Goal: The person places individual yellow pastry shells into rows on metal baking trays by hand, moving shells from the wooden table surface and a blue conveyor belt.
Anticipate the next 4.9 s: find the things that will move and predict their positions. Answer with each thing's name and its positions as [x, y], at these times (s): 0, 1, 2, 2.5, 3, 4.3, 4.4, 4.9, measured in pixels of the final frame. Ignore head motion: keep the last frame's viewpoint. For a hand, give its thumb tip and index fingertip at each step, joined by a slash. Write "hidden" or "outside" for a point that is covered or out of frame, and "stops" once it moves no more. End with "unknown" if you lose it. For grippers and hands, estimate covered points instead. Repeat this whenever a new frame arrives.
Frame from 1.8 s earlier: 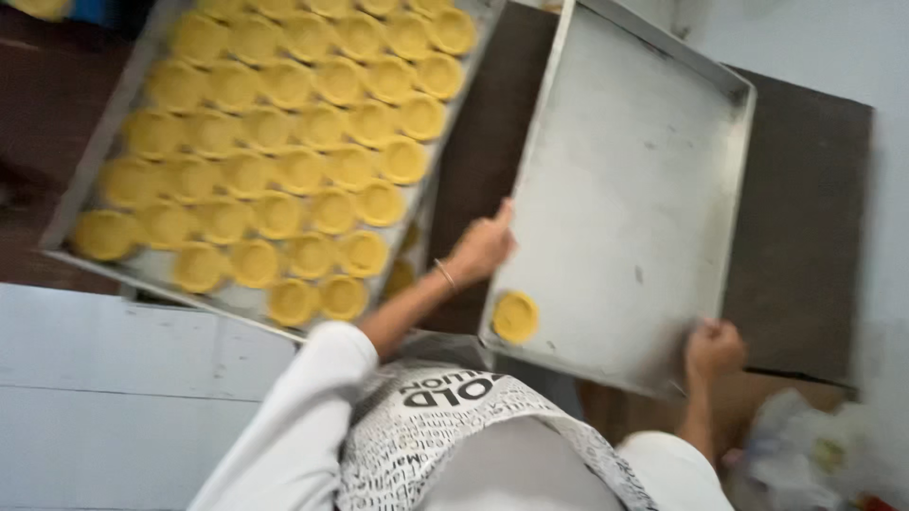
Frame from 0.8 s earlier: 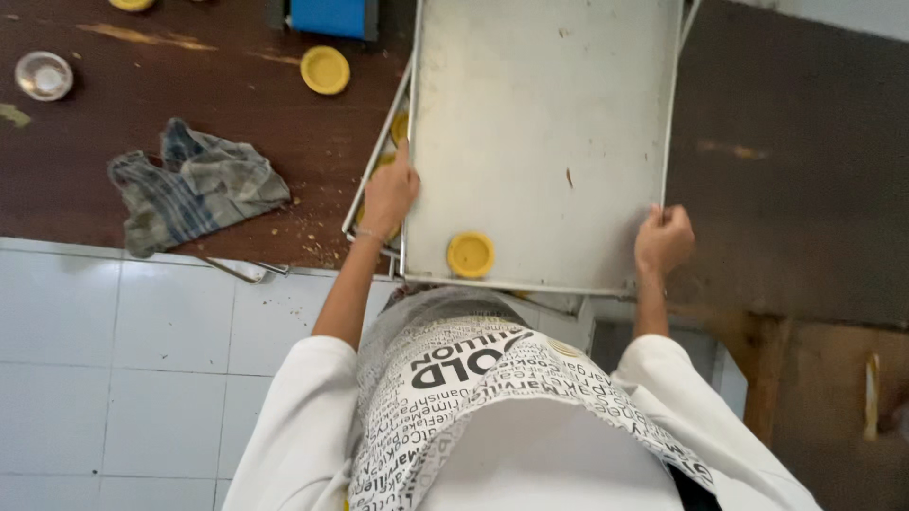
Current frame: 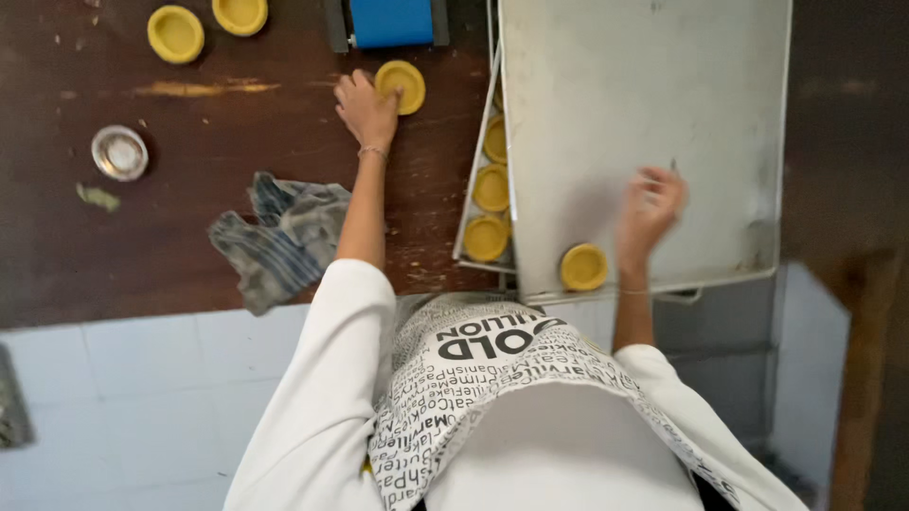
yellow pastry shell: [582, 267] [582, 267] [582, 267] [559, 232] [546, 257] hidden hidden hidden
yellow pastry shell: [399, 87] [446, 245] [600, 261] [560, 144] [548, 207] hidden hidden hidden
yellow pastry shell: hidden hidden hidden hidden hidden outside outside [414, 30]
yellow pastry shell: [176, 34] [176, 34] [176, 34] hidden hidden outside outside [214, 65]
yellow pastry shell: [240, 11] [240, 11] [240, 11] hidden hidden outside outside [262, 34]
yellow pastry shell: hidden outside outside outside outside outside outside [200, 56]
left hand: [396, 89]/[364, 87] [475, 247]/[476, 215] [593, 269]/[604, 239] [552, 171]/[575, 149] [538, 226]/[558, 210] [189, 6]/outside outside [235, 80]/[206, 38]
right hand: [645, 178]/[649, 171] [468, 230]/[541, 189] [635, 172]/[580, 162] [549, 275]/[550, 246] [528, 281]/[536, 259] outside outside [274, 76]/outside

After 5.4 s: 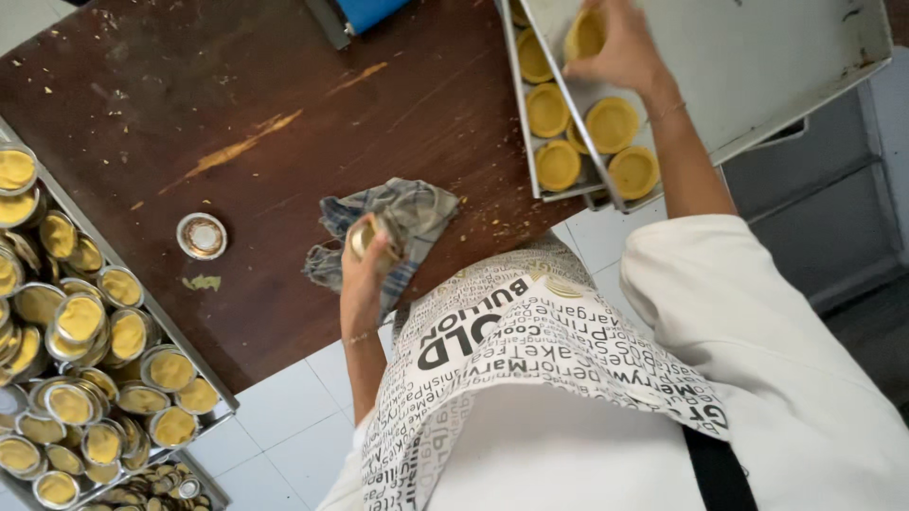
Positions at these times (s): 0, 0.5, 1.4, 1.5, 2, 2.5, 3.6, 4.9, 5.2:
yellow pastry shell: [585, 38] [586, 78] stops
yellow pastry shell: [371, 238] outside [553, 20] [555, 18] [563, 27] stops
yellow pastry shell: [585, 38] outside outside outside outside hidden outside stops
yellow pastry shell: [371, 238] outside outside outside outside outside outside stops
left hand: [387, 233]/[379, 216] [583, 18]/outside [578, 66]/[569, 21] [580, 68]/[568, 17] [493, 183]/[470, 171] [371, 253]/[350, 242] [427, 220]/[395, 183] stops
right hand: [569, 76]/[580, 12] [647, 30]/outside [669, 30]/outside outside outside outside [420, 213]/[404, 181] stops

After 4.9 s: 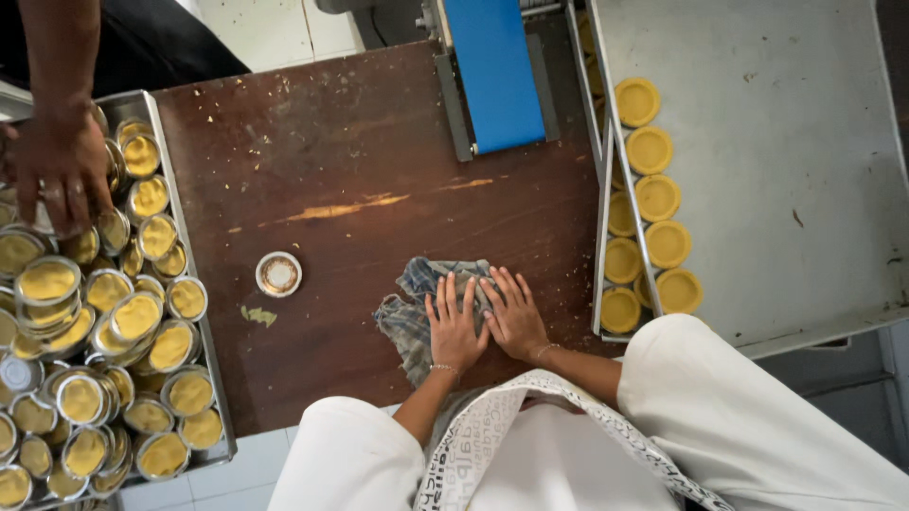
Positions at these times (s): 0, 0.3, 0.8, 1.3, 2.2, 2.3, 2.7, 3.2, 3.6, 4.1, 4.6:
yellow pastry shell: hidden hidden hidden hidden hidden hidden hidden [514, 133] [531, 184] [592, 380] [554, 375]
left hand: [487, 321]/[473, 280] [487, 321]/[473, 280] [488, 321]/[474, 282] [488, 322]/[474, 281] [489, 317]/[475, 278] [490, 316]/[476, 278] [490, 314]/[476, 279] [444, 228]/[451, 221] [513, 181]/[496, 176] [569, 361]/[565, 323] [553, 369]/[546, 332]
right hand: [486, 312]/[481, 280] [486, 311]/[481, 279] [487, 313]/[482, 281] [487, 312]/[482, 282] [488, 309]/[484, 279] [489, 308]/[484, 278] [489, 309]/[484, 280] [497, 308]/[504, 273] [567, 302]/[561, 290] [585, 331]/[583, 279] [523, 386]/[527, 318]

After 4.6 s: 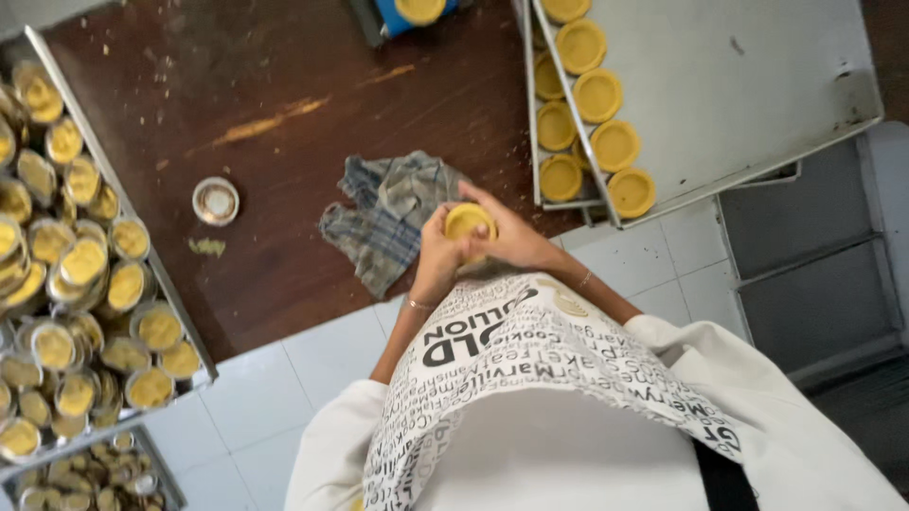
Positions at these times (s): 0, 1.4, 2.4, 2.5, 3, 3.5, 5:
yellow pastry shell: [469, 230] outside stops
yellow pastry shell: [419, 6] [448, 116] [496, 208] [506, 199] outside outside hidden
yellow pastry shell: hidden [421, 36] [421, 36] [421, 36] [430, 60] [435, 150] [682, 144]
left hand: [489, 243]/[484, 213] [443, 136]/[422, 126] [507, 211]/[502, 191] [519, 200]/[512, 179] [425, 66]/[405, 91] [429, 145]/[423, 148] [470, 157]/[454, 152]
right hand: [453, 257]/[452, 193] outside [469, 195]/[470, 151] [477, 176]/[470, 150] outside [487, 0]/outside [653, 169]/[670, 132]

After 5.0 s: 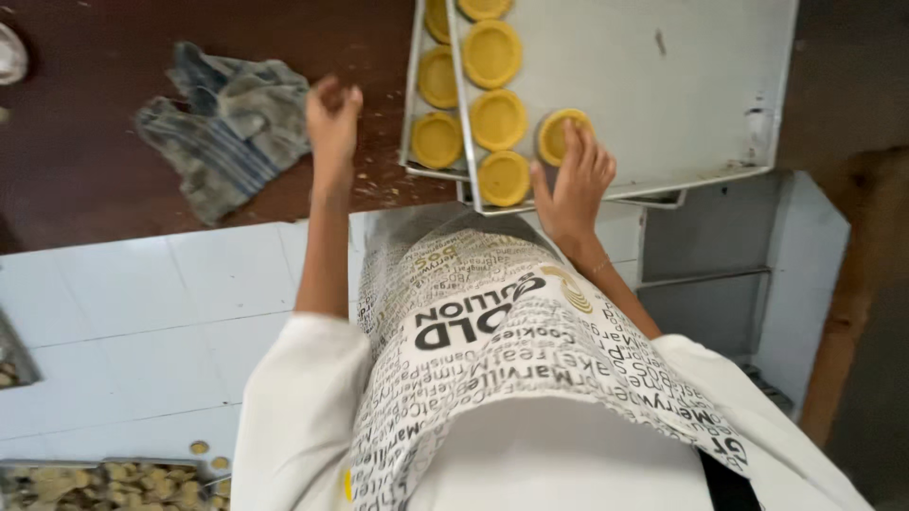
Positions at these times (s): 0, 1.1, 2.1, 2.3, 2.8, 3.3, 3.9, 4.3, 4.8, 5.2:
yellow pastry shell: [564, 136] [540, 133] [550, 129] stops
yellow pastry shell: hidden [378, 164] [579, 46] [575, 52] [546, 72] stops
yellow pastry shell: hidden outside outside outside outside [331, 117] [481, 131] [589, 24] outside [542, 2]
yellow pastry shell: hidden hidden hidden hidden outside outside outside outside outside [326, 3]
left hand: [351, 82]/[334, 70] [410, 158]/[415, 119] [567, 174]/[571, 133] [492, 108]/[488, 73] outside [365, 144]/[373, 103] [492, 145]/[492, 106] [415, 47]/[404, 28] [300, 10]/[273, 4] [330, 17]/outside
right hand: [534, 156]/[566, 118] [354, 105]/[403, 20] [581, 17]/[583, 11] [545, 80]/[561, 47] [489, 124]/[504, 102] [311, 121]/[343, 60] [459, 135]/[480, 86] outside [505, 55]/outside [437, 104]/[471, 59]

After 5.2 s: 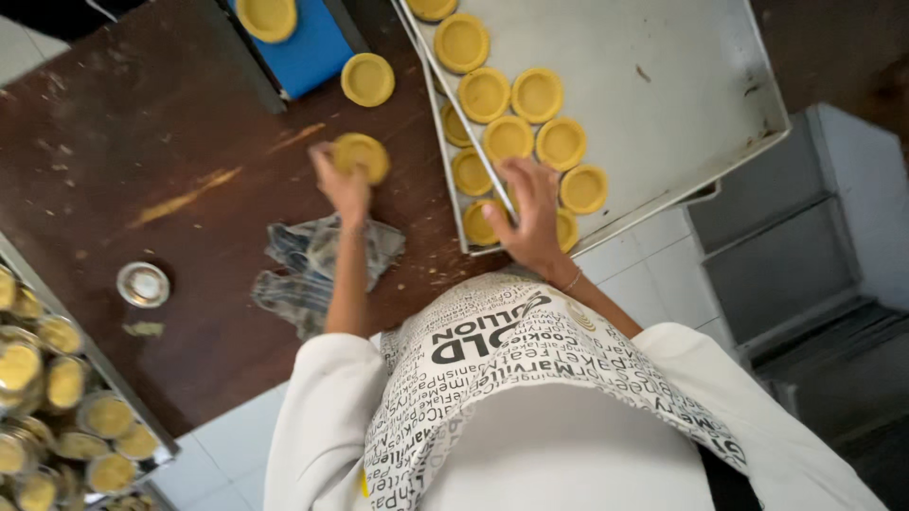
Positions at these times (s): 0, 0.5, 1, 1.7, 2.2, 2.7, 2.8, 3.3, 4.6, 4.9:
yellow pastry shell: [361, 159] [438, 272] [516, 181] [519, 8] [503, 39] stops
yellow pastry shell: [266, 14] [266, 14] [266, 14] [266, 14] [331, 133] [414, 304] [435, 297] [451, 118] hidden outside
yellow pastry shell: hidden hidden [326, 110] [326, 110] [326, 110] [326, 110] [326, 110] [326, 110] [407, 238] [435, 247]
left hand: [359, 162]/[329, 144] [453, 257]/[446, 224] [509, 189]/[494, 148] [382, 173]/[350, 174] [327, 135]/[302, 134] [463, 284]/[463, 245] [467, 284]/[463, 243] [446, 179]/[431, 140] [426, 236]/[407, 208] [455, 240]/[442, 204]
right hand: [479, 206]/[494, 162] [434, 228]/[435, 182] [520, 142]/[502, 128] [491, 73]/[495, 20] [492, 184]/[508, 141] [412, 209]/[423, 161] [429, 209]/[431, 173] [444, 132]/[430, 132] [401, 242]/[406, 187] [420, 212]/[418, 180]

